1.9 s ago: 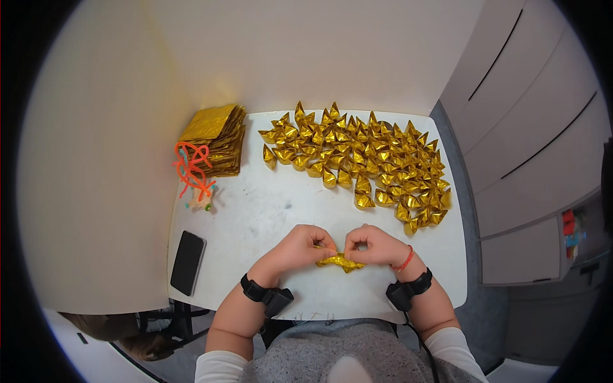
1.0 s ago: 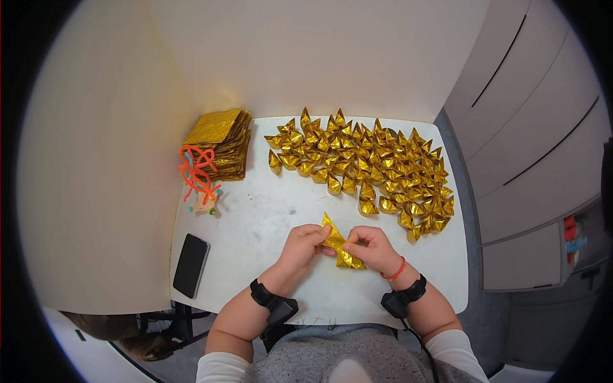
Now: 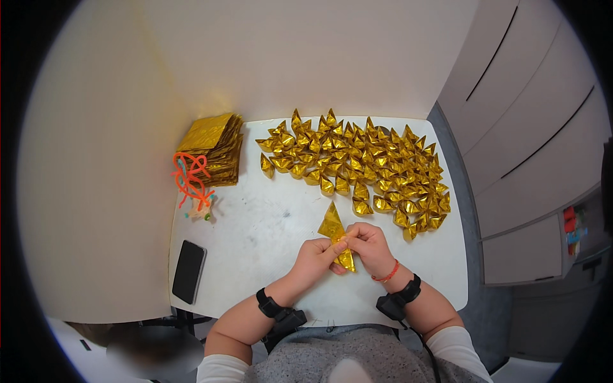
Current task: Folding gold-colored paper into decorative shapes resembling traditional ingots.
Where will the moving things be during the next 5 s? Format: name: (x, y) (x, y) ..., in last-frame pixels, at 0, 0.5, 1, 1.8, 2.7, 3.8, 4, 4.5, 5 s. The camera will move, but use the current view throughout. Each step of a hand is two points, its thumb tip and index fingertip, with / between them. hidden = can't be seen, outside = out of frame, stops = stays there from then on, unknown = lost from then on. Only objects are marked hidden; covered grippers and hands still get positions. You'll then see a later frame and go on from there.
folded gold foil paper: (339, 239) (340, 235) (341, 235) (336, 254) (334, 253) (330, 246) (329, 245) (330, 253) (330, 254)
left hand: (345, 243)/(345, 255) (349, 254)/(348, 248) (322, 235)/(313, 236) (333, 255)/(335, 246) (333, 256)/(335, 246) (321, 258)/(332, 237) (328, 252)/(334, 235) (327, 248)/(331, 240) (324, 247)/(326, 239)
right hand: (344, 241)/(346, 244) (346, 234)/(347, 237) (349, 232)/(349, 237) (352, 259)/(350, 251) (349, 263)/(338, 262) (338, 252)/(343, 244) (339, 251)/(346, 242) (336, 253)/(339, 244) (336, 253)/(340, 245)

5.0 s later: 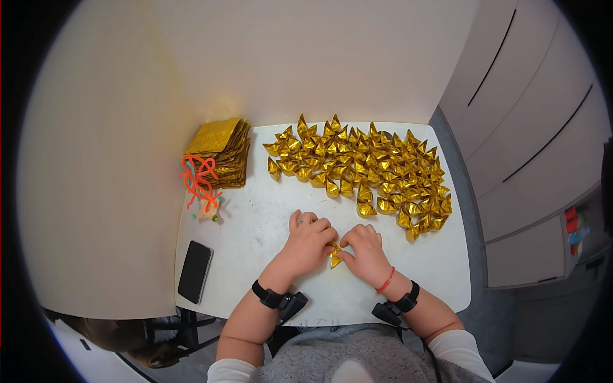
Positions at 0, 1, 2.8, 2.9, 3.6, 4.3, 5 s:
folded gold foil paper: (334, 256) (338, 258) (341, 236) (341, 236) (346, 228) (338, 261) (337, 257)
left hand: (329, 248)/(331, 241) (338, 255)/(336, 250) (326, 231)/(328, 234) (328, 232)/(329, 235) (331, 232)/(332, 236) (332, 254)/(335, 248) (330, 263)/(343, 242)
right hand: (340, 255)/(345, 247) (344, 246)/(344, 248) (347, 250)/(343, 248) (347, 249)/(343, 247) (355, 230)/(353, 223) (345, 266)/(338, 261) (346, 259)/(349, 255)

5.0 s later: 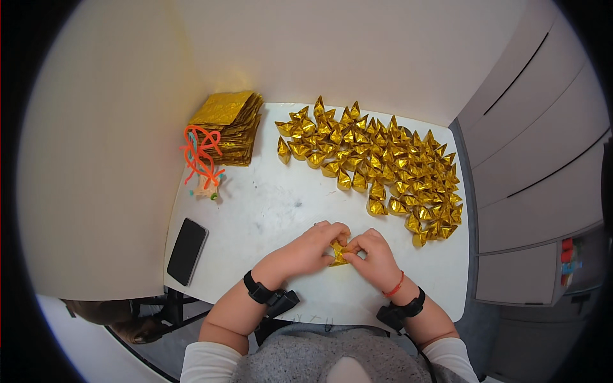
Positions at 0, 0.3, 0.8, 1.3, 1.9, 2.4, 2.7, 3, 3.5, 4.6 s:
folded gold foil paper: (339, 252) (339, 250) (337, 252) (343, 245) (341, 242) (342, 239) (342, 241) (343, 243) (341, 244) (344, 231)
left hand: (331, 258)/(348, 238) (328, 252)/(340, 231) (339, 250)/(340, 239) (339, 239)/(341, 230) (336, 232)/(340, 221) (335, 226)/(342, 232) (337, 227)/(339, 236) (337, 229)/(339, 235) (339, 231)/(338, 237) (340, 231)/(339, 230)
right hand: (347, 256)/(351, 252) (346, 256)/(354, 250) (345, 252)/(351, 246) (351, 237)/(352, 242) (350, 239)/(350, 230) (354, 237)/(348, 230) (354, 239)/(352, 238) (354, 241)/(355, 242) (350, 240)/(352, 240) (347, 239)/(355, 241)

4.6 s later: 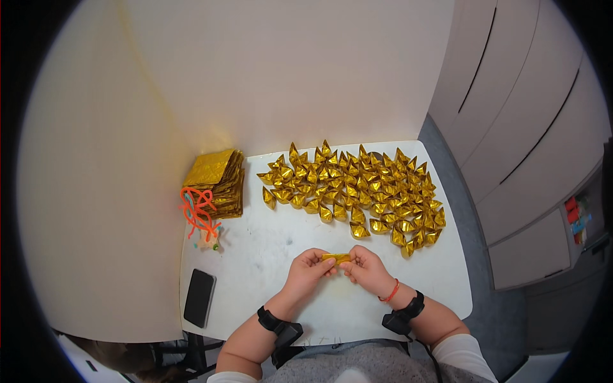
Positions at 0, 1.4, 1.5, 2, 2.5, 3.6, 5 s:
folded gold foil paper: (336, 259) (341, 278) (344, 279) (339, 276) (339, 277) (339, 269) (340, 267)
left hand: (332, 260)/(331, 259) (334, 267)/(335, 269) (338, 269)/(337, 272) (330, 263)/(328, 261) (330, 262)/(337, 269) stops
right hand: (340, 265)/(348, 265) (345, 267)/(341, 268) (346, 266)/(342, 271) (348, 260)/(339, 266) (345, 261)/(342, 271) (349, 263)/(337, 264) (349, 261)/(333, 262)

